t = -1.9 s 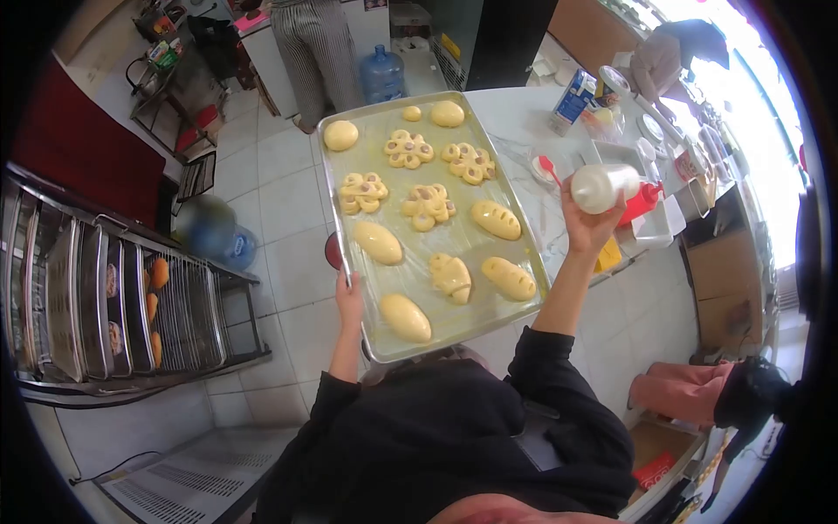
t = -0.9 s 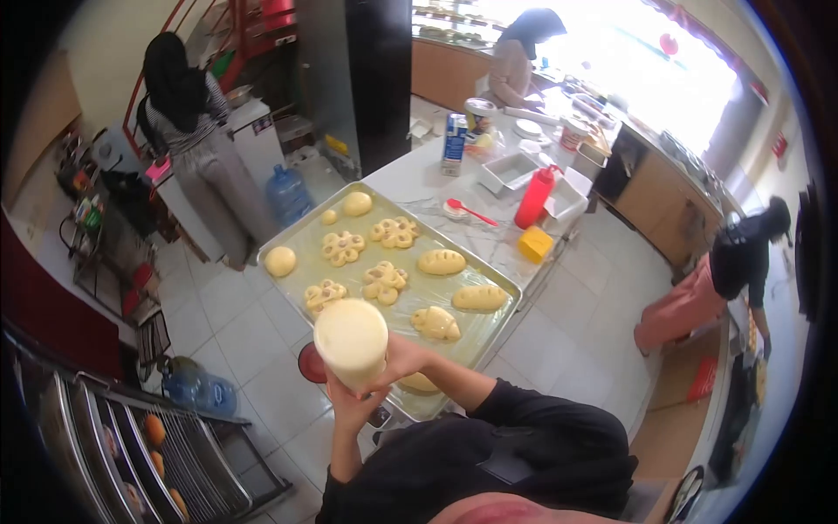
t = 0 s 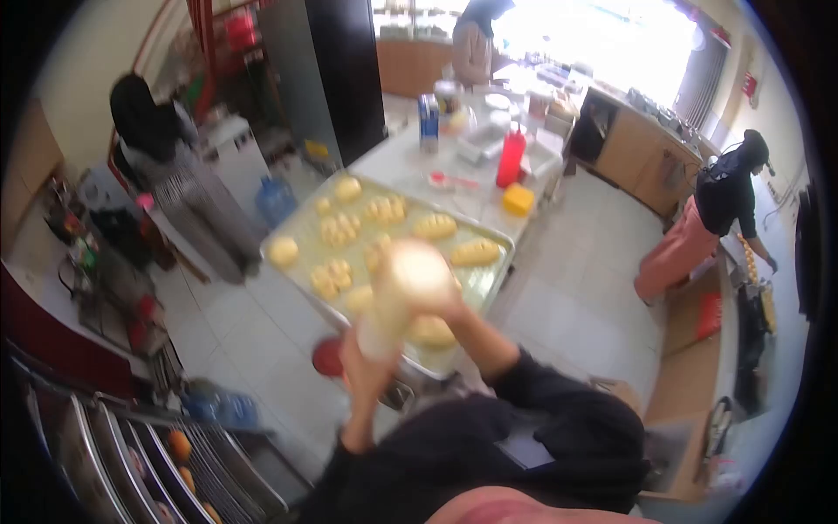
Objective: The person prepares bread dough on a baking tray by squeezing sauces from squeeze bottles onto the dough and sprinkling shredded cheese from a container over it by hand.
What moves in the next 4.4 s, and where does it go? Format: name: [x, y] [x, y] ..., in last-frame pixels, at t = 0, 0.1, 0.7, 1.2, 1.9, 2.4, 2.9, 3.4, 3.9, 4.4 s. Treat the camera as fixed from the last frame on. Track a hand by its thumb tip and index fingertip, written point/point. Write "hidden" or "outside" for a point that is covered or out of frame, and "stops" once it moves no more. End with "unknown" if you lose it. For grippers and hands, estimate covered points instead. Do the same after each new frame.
pale yellow mayonnaise squeeze bottle: [401, 295] [423, 378] [371, 434] [416, 391] [714, 220] [570, 216] [422, 209] [383, 201] [378, 215] [379, 199]
left hand: [398, 343]/[374, 322] [409, 365]/[386, 345] [360, 380]/[322, 370] [425, 379]/[395, 370] [462, 403]/[436, 401] [406, 420]/[388, 417] [324, 421]/[319, 417] [312, 408]/[311, 406] [327, 404]/[324, 403] [326, 406]/[323, 404]
right hand: [422, 386]/[405, 362] [418, 380]/[399, 340] [352, 404]/[338, 356] [413, 377]/[392, 345] [686, 241]/[683, 198] [579, 212]/[568, 189] [432, 199]/[420, 190] [372, 215]/[376, 196] [369, 230]/[371, 212] [370, 214]/[373, 195]

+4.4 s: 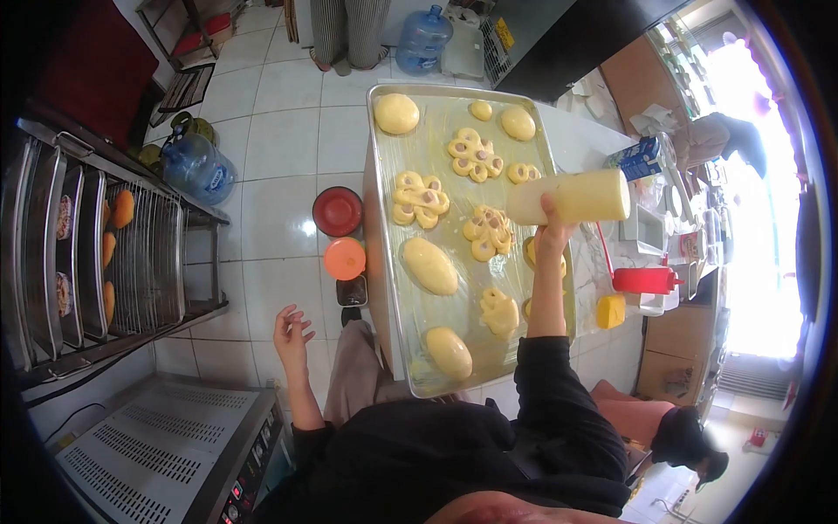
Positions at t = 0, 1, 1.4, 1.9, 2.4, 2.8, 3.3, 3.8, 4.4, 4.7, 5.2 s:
pale yellow mayonnaise squeeze bottle: [568, 199] [582, 204] [578, 220] [576, 228] [578, 229] [582, 241] [582, 232] [581, 211] [572, 188] [542, 190] [476, 135]
left hand: [296, 315]/[294, 306] [302, 316]/[299, 305] [301, 317]/[298, 306] [304, 316]/[301, 304] [306, 317]/[303, 304] [307, 318]/[304, 307] [310, 318]/[306, 305] [302, 327]/[299, 314] [290, 318]/[286, 305] [283, 308]/[282, 297] [258, 308]/[258, 298]
right hand: [544, 200]/[566, 184] [561, 201]/[574, 191] [560, 218]/[575, 207] [557, 226]/[567, 219] [555, 227]/[575, 216] [564, 237]/[577, 229] [562, 231]/[577, 221] [558, 212]/[568, 203] [555, 185]/[562, 180] [520, 192]/[532, 177] [446, 147]/[473, 130]

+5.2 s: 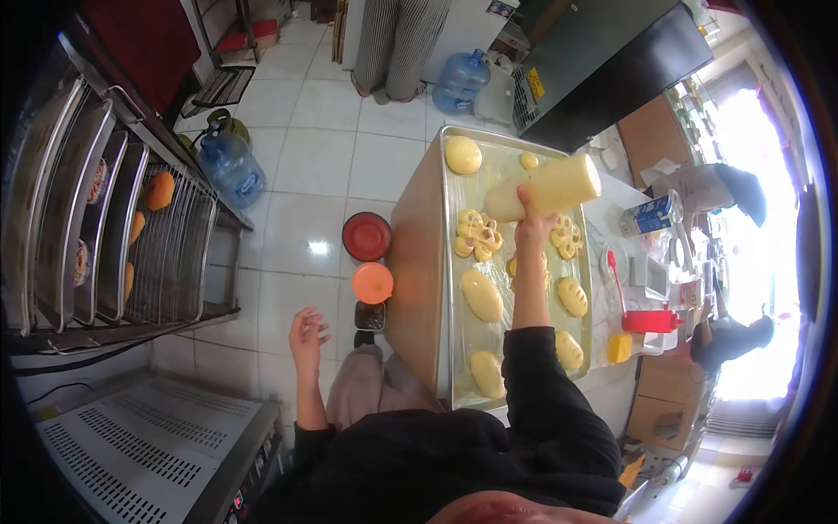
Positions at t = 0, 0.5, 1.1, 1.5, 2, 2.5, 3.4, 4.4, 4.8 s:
pale yellow mayonnaise squeeze bottle: [543, 189] [546, 185] [554, 205] [564, 196] [566, 198] [569, 210] [611, 219] [587, 174] [593, 175]
left hand: [315, 318]/[314, 308] [313, 309]/[313, 299] [317, 301]/[317, 292] [321, 298]/[322, 290] [325, 300]/[325, 291] [329, 296]/[330, 288] [345, 298]/[346, 287] [402, 358]/[395, 349] [402, 355]/[397, 345]
right hand: [520, 195]/[540, 184] [525, 191]/[539, 183] [537, 206]/[548, 200] [547, 199]/[557, 191] [548, 197]/[561, 191] [551, 209]/[563, 204] [598, 213]/[603, 207] [568, 186]/[573, 176] [575, 186]/[579, 176]

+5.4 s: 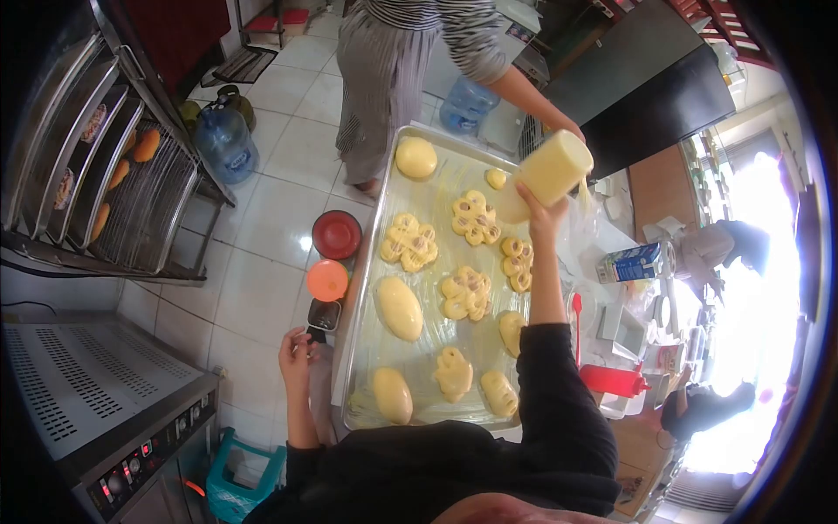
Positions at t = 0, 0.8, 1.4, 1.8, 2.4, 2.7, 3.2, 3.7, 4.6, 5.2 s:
pale yellow mayonnaise squeeze bottle: [546, 174] [529, 161] [546, 169] [531, 152] [543, 161] [531, 142] [525, 143] [617, 229] [629, 250] [585, 242]
right hand: [522, 184]/[532, 178] [506, 172]/[518, 167] [525, 177]/[536, 171] [509, 162]/[522, 156] [523, 171]/[534, 165] [510, 152]/[521, 146] [507, 151]/[519, 147] [624, 240]/[613, 220] [619, 272]/[610, 246] [558, 252]/[563, 240]

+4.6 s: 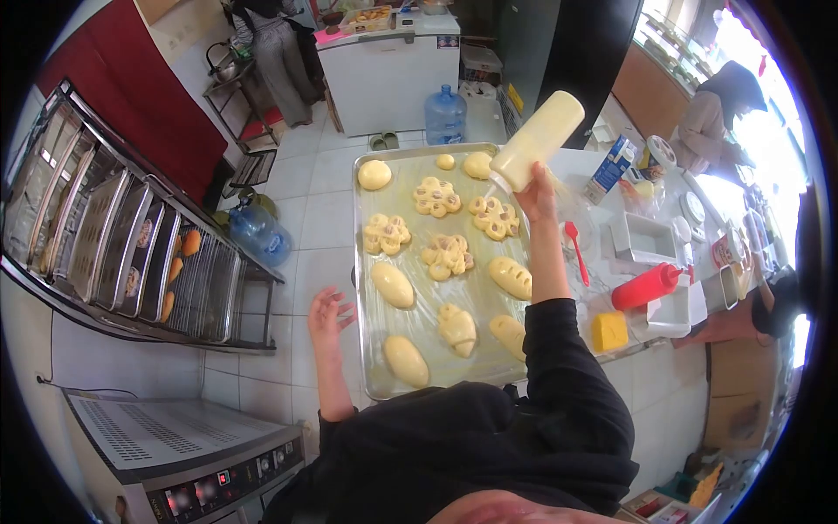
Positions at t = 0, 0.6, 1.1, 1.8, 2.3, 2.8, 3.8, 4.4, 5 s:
pale yellow mayonnaise squeeze bottle: [538, 140] [509, 161] [507, 148] [509, 156] [517, 165] [522, 157] [529, 154] [520, 164] [526, 172]
left hand: [334, 301]/[332, 289] [320, 309]/[317, 299] [318, 311]/[317, 303] [317, 314]/[316, 307] [320, 310]/[318, 304] [321, 306]/[321, 301] [516, 193]/[519, 154] [515, 206]/[519, 173] [513, 208]/[521, 177]
right hand: [537, 163]/[523, 149] [487, 181]/[493, 172] [488, 163]/[495, 155] [492, 169]/[499, 161] [499, 178]/[509, 169] [503, 169]/[515, 159] [506, 179]/[512, 166] [505, 196]/[505, 179] [504, 197]/[509, 183]

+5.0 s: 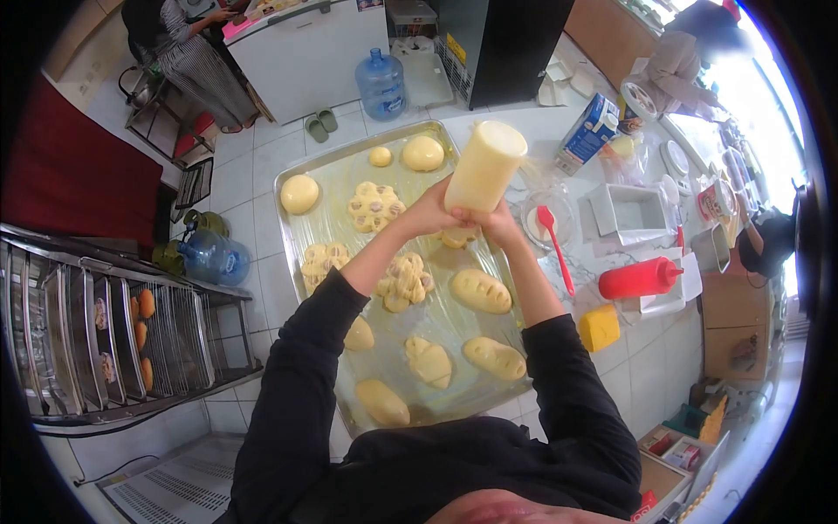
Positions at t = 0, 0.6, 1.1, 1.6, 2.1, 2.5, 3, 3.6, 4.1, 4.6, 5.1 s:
pale yellow mayonnaise squeeze bottle: [483, 172] [473, 158] [482, 177] [491, 177] [492, 171] [490, 135] [501, 142] [501, 136] [504, 150] [506, 180] [577, 345]
left hand: [472, 225]/[477, 178] [467, 206]/[466, 166] [471, 222]/[471, 183] [478, 224]/[478, 184] [482, 215]/[483, 175] [483, 181]/[483, 151] [494, 184]/[495, 154] [495, 185]/[493, 153] [491, 195]/[491, 160] [496, 229]/[500, 185] [286, 393]/[269, 329]
right hand: [457, 211]/[461, 189] [454, 193]/[459, 172] [457, 211]/[465, 187] [466, 212]/[470, 191] [469, 208]/[475, 182] [470, 171]/[474, 156] [480, 178]/[484, 159] [478, 173]/[485, 153] [482, 183]/[486, 169] [481, 216]/[485, 198] [592, 353]/[571, 321]

